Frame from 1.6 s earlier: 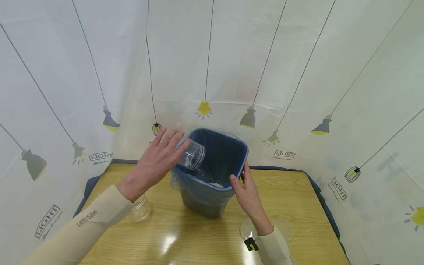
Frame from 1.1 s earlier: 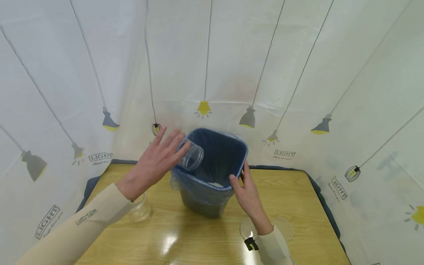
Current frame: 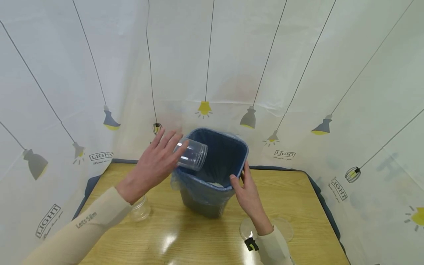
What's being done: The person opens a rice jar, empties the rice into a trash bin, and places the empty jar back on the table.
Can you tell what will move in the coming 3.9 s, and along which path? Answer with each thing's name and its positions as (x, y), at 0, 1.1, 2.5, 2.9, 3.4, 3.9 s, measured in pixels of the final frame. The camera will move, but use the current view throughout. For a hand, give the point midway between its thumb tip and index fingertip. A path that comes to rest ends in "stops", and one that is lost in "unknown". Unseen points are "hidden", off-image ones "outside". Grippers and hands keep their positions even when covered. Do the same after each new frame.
clear plastic rice jar: (189, 154) (183, 156) (151, 186) (157, 197) (167, 206) (170, 215)
left hand: (184, 150) (179, 158) (156, 182) (163, 191) (171, 203) (173, 211)

